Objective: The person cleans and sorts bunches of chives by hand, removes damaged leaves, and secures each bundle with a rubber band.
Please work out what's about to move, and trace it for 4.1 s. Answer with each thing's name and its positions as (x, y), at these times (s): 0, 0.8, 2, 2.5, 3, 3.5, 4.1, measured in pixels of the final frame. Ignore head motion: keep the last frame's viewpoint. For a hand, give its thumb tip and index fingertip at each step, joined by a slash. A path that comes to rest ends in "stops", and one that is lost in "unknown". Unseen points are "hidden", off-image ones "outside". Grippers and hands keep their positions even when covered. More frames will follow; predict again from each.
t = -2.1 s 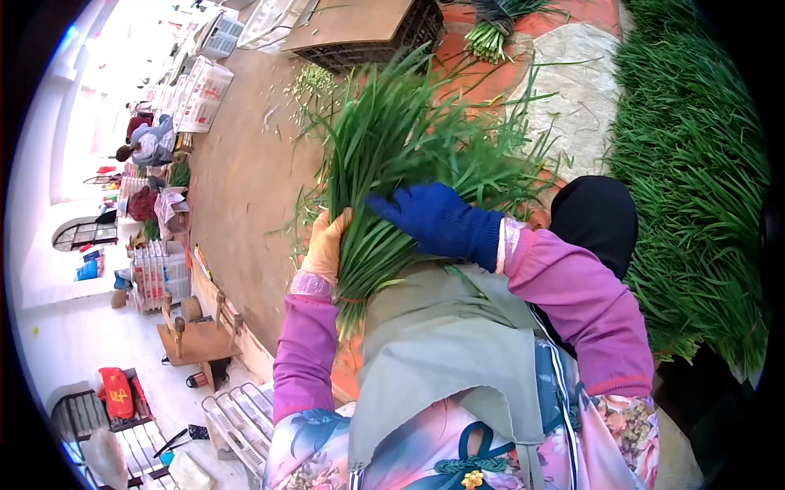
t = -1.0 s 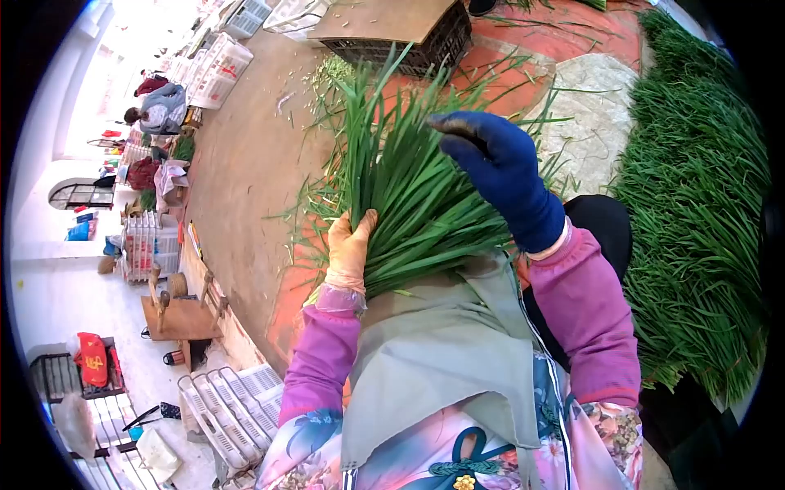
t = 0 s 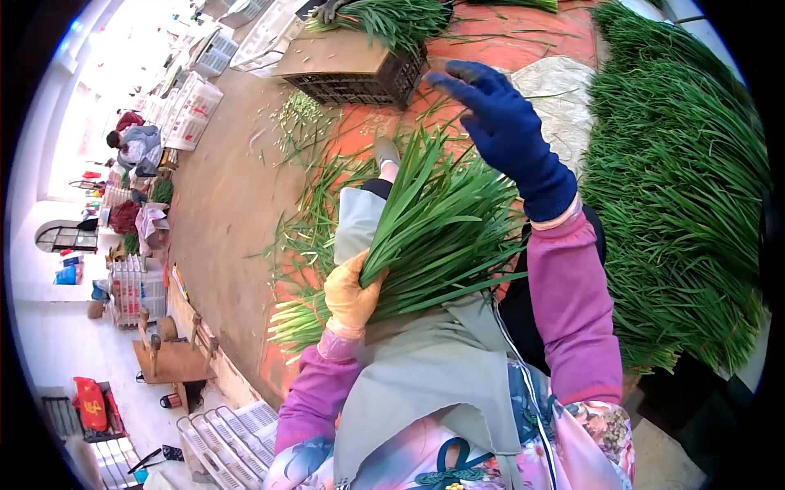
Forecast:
bundle of green chives with red band: (411, 239) (415, 249) (409, 250) (413, 252) (399, 244) (399, 245) (369, 224)
left hand: (382, 270)/(373, 250) (383, 274)/(376, 249) (374, 270)/(367, 250) (375, 269)/(370, 249) (357, 259)/(351, 245) (359, 257)/(352, 244) (327, 237)/(331, 233)
right hand: (468, 108)/(440, 81) (522, 115)/(503, 110) (540, 81)/(516, 89) (449, 157)/(430, 143) (453, 203)/(452, 162) (498, 120)/(474, 133) (395, 280)/(374, 263)

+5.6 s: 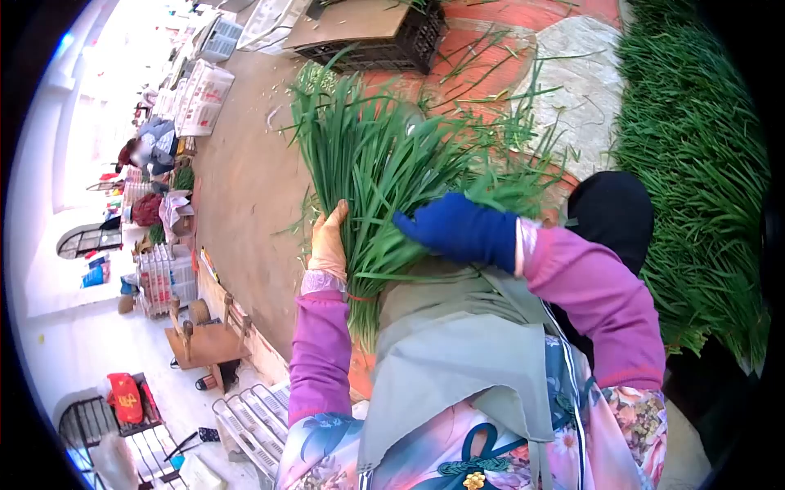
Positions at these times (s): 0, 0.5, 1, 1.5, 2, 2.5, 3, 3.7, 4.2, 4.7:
bundle of green chives with red band: (380, 196) (390, 211) (402, 203) (436, 187) (492, 162) (565, 164) (543, 12) (491, 7) stops
left hand: (341, 202)/(344, 200) (338, 203)/(349, 204) (366, 297)/(368, 244) (398, 176)/(455, 180) (467, 160)/(493, 165) (467, 153)/(478, 146) (453, 134)/(466, 134) (466, 153)/(475, 151) (454, 164)/(464, 155) (452, 162)/(460, 153)
right hand: (423, 235)/(395, 215) (434, 287)/(407, 261) (467, 206)/(452, 187) (512, 143)/(513, 109) (516, 189)/(516, 194) (546, 167)/(522, 165) outside (608, 361)/(603, 364) (732, 343)/(735, 341) unknown

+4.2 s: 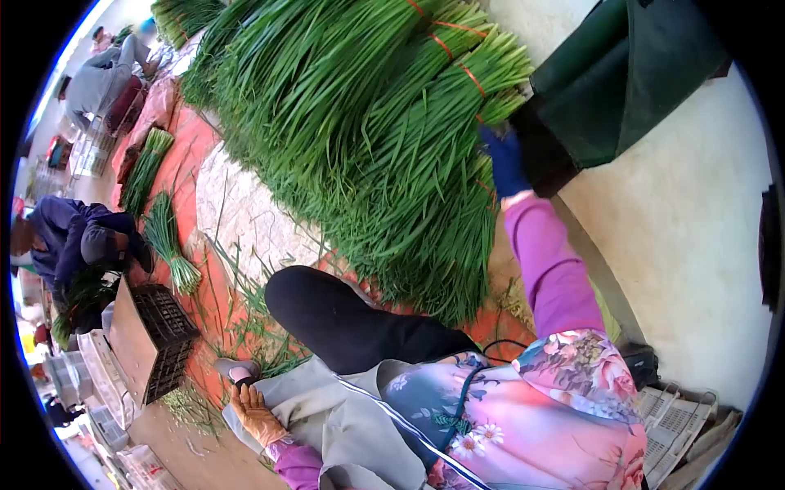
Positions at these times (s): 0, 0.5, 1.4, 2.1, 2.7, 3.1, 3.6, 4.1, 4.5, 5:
bundle of green chives with red tie: (343, 61) (343, 61) (373, 57) (367, 81) (217, 377) (250, 455) (269, 427) (253, 423) (265, 430) (266, 426)
left hand: (231, 401)/(234, 385) (231, 400)/(232, 386) (236, 394)/(235, 385) (241, 395)/(238, 384) (195, 449)/(212, 422) outside/(257, 482) (262, 476)/(230, 464) (251, 466)/(246, 457) (256, 478)/(251, 473) (254, 486)/outside
right hand: (486, 125)/(491, 116) (496, 72)/(500, 65) outside outside outside (300, 362)/(280, 355) (300, 362)/(284, 353) (286, 470)/(269, 479) (288, 458)/(286, 456) (286, 464)/(279, 463)

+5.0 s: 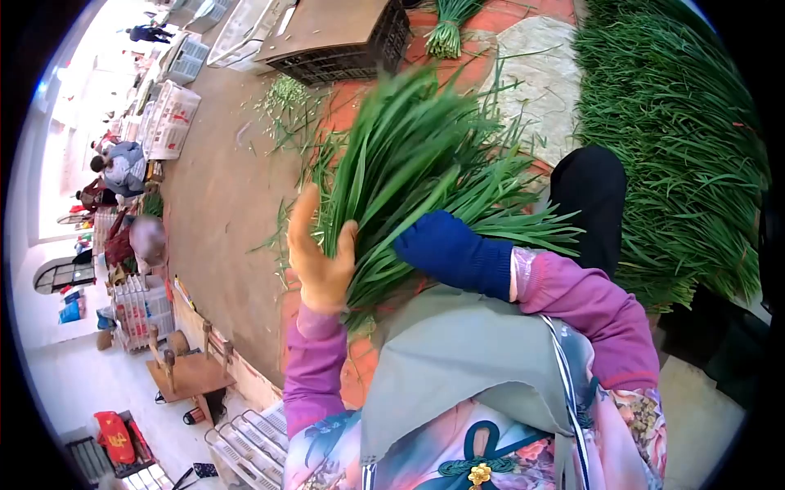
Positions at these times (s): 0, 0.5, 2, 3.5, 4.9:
bundle of green chives with red tie: (399, 196) (395, 198) (398, 192) (393, 182) (385, 183)
left hand: (349, 225)/(317, 194) (393, 245)/(393, 227) (401, 239)/(404, 221) (413, 239)/(411, 226) (360, 219)/(322, 179)
right hand: (412, 250)/(406, 240) (429, 255)/(414, 242) (446, 189)/(442, 172) (408, 212)/(409, 205) (481, 163)/(483, 133)

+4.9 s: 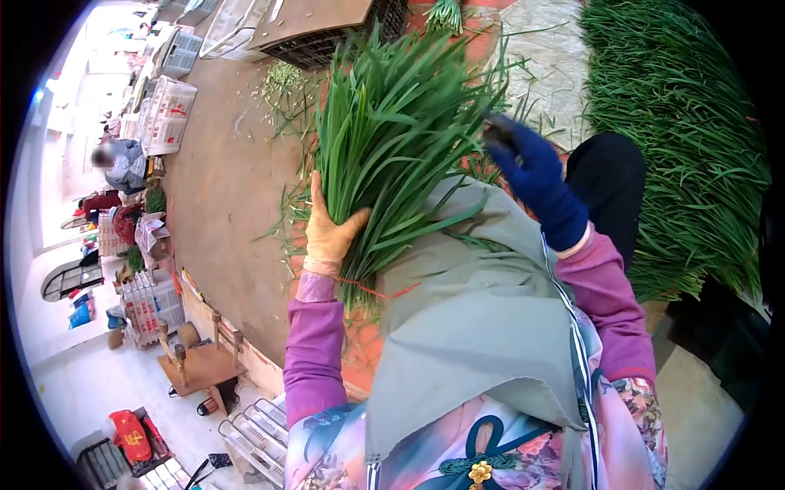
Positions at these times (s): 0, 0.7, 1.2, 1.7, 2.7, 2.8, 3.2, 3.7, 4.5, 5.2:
bundle of green chives with red tie: (386, 171) (363, 177) (357, 171) (372, 183) (374, 179) (376, 177) (370, 175) (367, 185) (363, 190) (370, 175)
left hand: (361, 210)/(319, 170) (322, 175)/(325, 174) (321, 176)/(326, 173) (322, 179)/(328, 176) (368, 246)/(341, 191) (368, 245)/(336, 192) (364, 254)/(333, 196) (372, 278)/(317, 214) (371, 285)/(312, 236) (371, 286)/(318, 233)
right hand: (487, 149)/(489, 117) (405, 211)/(387, 197) (373, 223)/(337, 188) (408, 240)/(396, 198) (430, 226)/(423, 211) (392, 216)/(385, 196) (349, 250)/(350, 240) (346, 199)/(335, 176) (457, 207)/(452, 198) (380, 349)/(371, 349)

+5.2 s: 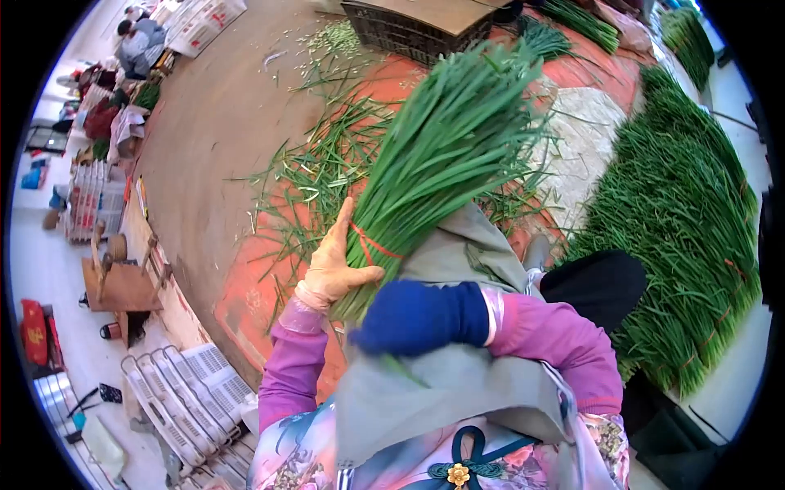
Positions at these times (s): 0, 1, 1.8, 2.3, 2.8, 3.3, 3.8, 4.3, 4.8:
bundle of green chives with red tie: (429, 171) (443, 154) (431, 152) (411, 167) (416, 153) (429, 162) (409, 163) (426, 173) (425, 185)
left hand: (378, 274)/(348, 200) (418, 213)/(387, 137) (394, 156)/(393, 144) (366, 154)/(363, 146) (379, 162)/(380, 147) (399, 229)/(355, 156) (361, 188)/(366, 175) (399, 176)/(375, 129) (386, 168)/(359, 151)
right hand: (381, 340)/(372, 338) (442, 158)/(452, 145) (428, 194)/(418, 163) (434, 219)/(435, 206) (409, 204)/(408, 166) (452, 257)/(440, 218) (419, 276)/(386, 256) (424, 195)/(418, 173) (442, 265)/(432, 236)

